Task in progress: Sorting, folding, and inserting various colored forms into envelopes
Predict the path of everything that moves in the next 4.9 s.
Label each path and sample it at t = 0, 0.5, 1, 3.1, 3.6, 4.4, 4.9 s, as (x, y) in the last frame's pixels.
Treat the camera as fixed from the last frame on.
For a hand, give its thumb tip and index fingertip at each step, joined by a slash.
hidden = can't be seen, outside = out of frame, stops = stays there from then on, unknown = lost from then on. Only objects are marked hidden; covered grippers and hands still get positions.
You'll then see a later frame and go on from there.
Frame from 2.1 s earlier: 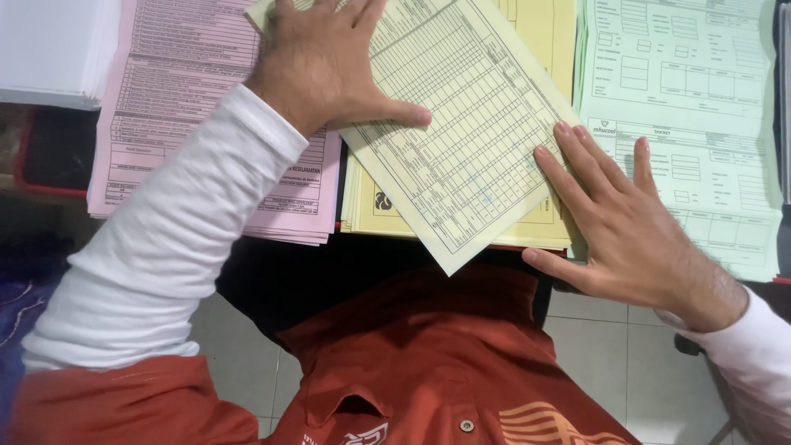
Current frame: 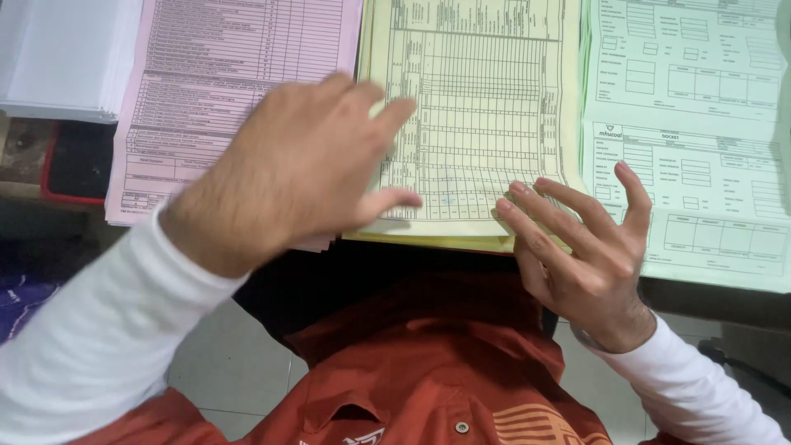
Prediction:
white envelope with patterned flap: hidden hidden hidden hidden hidden (582, 15) (557, 63)
right hand: (524, 217)/(500, 207) (489, 250)/(495, 215) (465, 246)/(474, 222) unknown

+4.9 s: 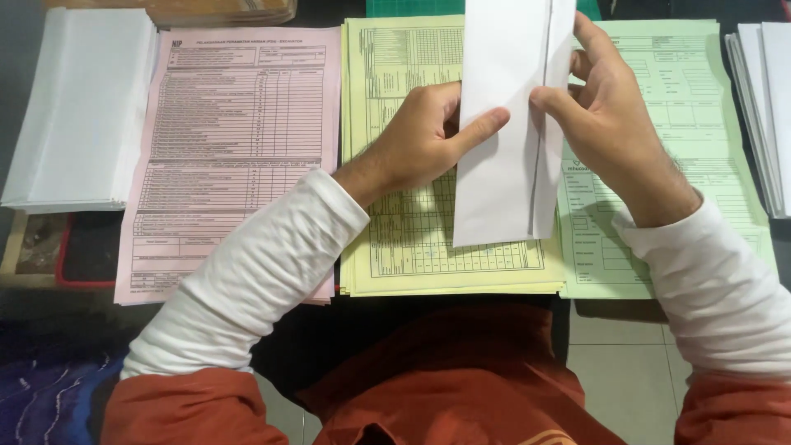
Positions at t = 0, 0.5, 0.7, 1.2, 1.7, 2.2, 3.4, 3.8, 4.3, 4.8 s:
white envelope with patterned flap: (513, 114) (514, 115) (513, 111) (499, 103) (498, 114) (485, 104) (478, 106) (479, 105) (477, 102) (487, 111)
left hand: (505, 118)/(473, 137) (504, 109)/(481, 136) (490, 85)/(471, 113) (454, 42)/(436, 87) (457, 49)/(433, 95) (444, 45)/(415, 91) (437, 50)/(417, 96) (441, 53)/(425, 97) (434, 47)/(423, 92) (444, 65)/(454, 41)
right hand: (537, 87)/(563, 16) (526, 106)/(525, 50) (560, 96)/(547, 56) (537, 84)/(568, 46) (535, 86)/(527, 84) (572, 75)/(585, 95) (546, 87)/(557, 105) (531, 93)/(530, 75) (530, 103)/(520, 63) (543, 82)/(532, 65)

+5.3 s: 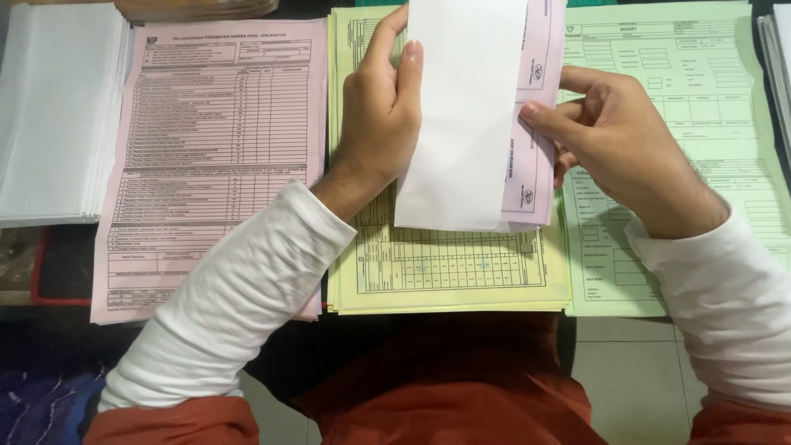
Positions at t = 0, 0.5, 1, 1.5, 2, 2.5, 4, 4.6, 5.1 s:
white envelope with patterned flap: (467, 101) (474, 92) (477, 92) (480, 88) (480, 81) (473, 105) (485, 106) (457, 83) (446, 112)
creased pink four-panel form: (535, 103) (541, 86) (542, 86) (547, 86) (544, 69) (529, 97) (545, 103) (587, 58) (551, 80)
left hand: (414, 49)/(414, 12) (428, 54)/(413, 9) (424, 52)/(414, 14) (429, 54)/(423, 17) (424, 51)/(433, 35) (423, 53)/(443, 47) (441, 53)/(413, 101) (410, 35)/(388, 87) (482, 76)/outside
right hand: (524, 110)/(512, 82) (532, 94)/(530, 62) (524, 96)/(525, 94) (536, 92)/(527, 71) (556, 87)/(528, 41) (556, 82)/(581, 38) (572, 66)/(511, 106) (638, 24)/(642, 75) (577, 82)/(546, 86)

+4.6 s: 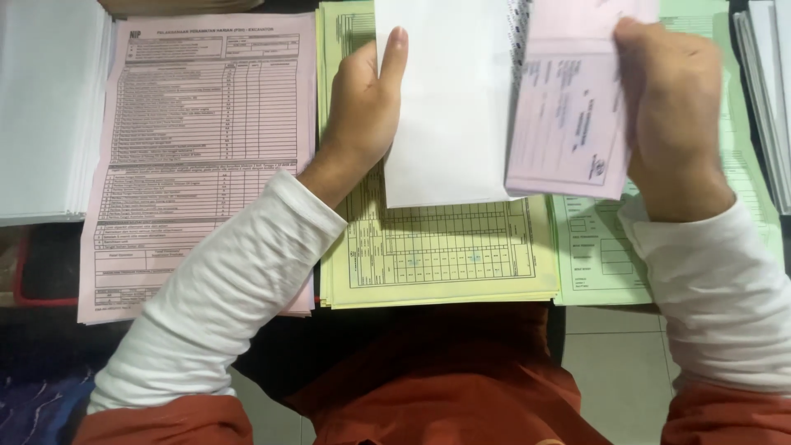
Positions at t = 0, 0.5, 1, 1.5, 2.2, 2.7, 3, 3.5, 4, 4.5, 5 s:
white envelope with patterned flap: (449, 80) (435, 99) stops
creased pink four-panel form: (575, 56) (537, 76) (496, 98) (498, 103) (503, 104) (504, 113) (494, 97) (487, 105) (536, 73) (425, 153) (217, 183)
left hand: (402, 33)/(380, 84) (474, 72)/outside (481, 93)/(468, 50) (476, 91)/(466, 74) (473, 102)/(451, 76) (496, 129)/(500, 84) (467, 86)/(478, 55) (457, 81)/(470, 53) (452, 62)/(452, 33) (217, 257)/(146, 208) (102, 353)/(112, 337)
right hand: (623, 23)/(627, 72) (566, 79)/(535, 83) (547, 73)/(545, 84) (541, 70)/(539, 75) (541, 78)/(530, 80) (522, 100)/(517, 89) (537, 80)/(536, 56) (550, 70)/(513, 95) (590, 120)/(573, 78) (544, 75)/(498, 58) (205, 50)/outside

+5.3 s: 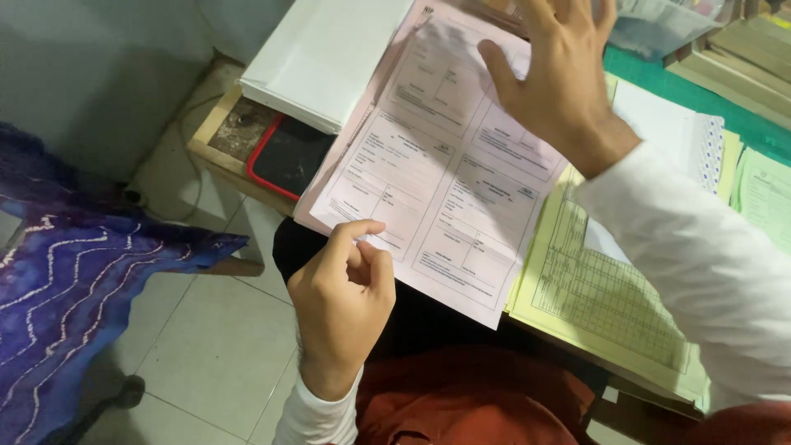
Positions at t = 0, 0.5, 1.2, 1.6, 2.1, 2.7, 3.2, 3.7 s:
creased pink four-panel form: (451, 161) (450, 162) (448, 155) (449, 152) (446, 150) (450, 141) stops
left hand: (363, 246)/(379, 233) (350, 240)/(367, 223) (357, 234)/(374, 227) (451, 261)/(442, 237) (456, 247)/(450, 223) (457, 249)/(453, 197) (456, 253)/(452, 205) (465, 258)/(442, 215)
right hand: (486, 53)/outside (499, 128)/(478, 96) (494, 159)/(488, 121) (494, 148)/(494, 107) (492, 146)/(492, 101) (468, 150)/(465, 91) (468, 154)/(463, 88) (440, 182)/(457, 78)

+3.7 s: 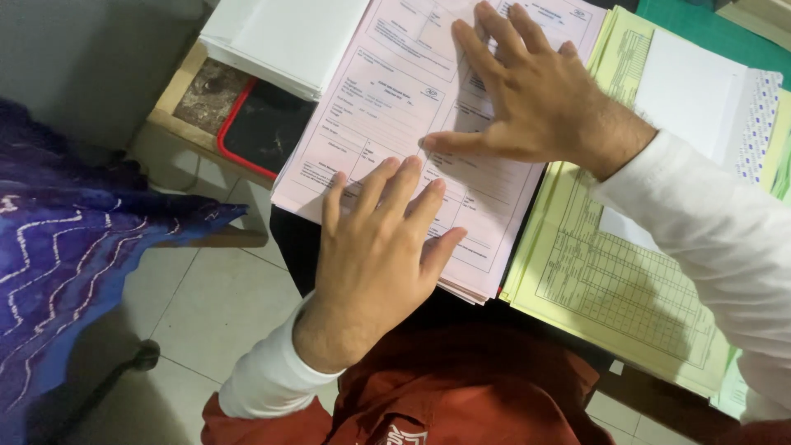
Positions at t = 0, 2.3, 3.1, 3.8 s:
white envelope with patterned flap: (690, 136) (690, 136) (717, 152) (712, 213)
left hand: (462, 235)/(437, 187) (486, 279)/(441, 199) (706, 221)/(716, 145) (749, 138)/(747, 80)
right hand: (437, 147)/(459, 20) (647, 101)/(656, 58) outside outside

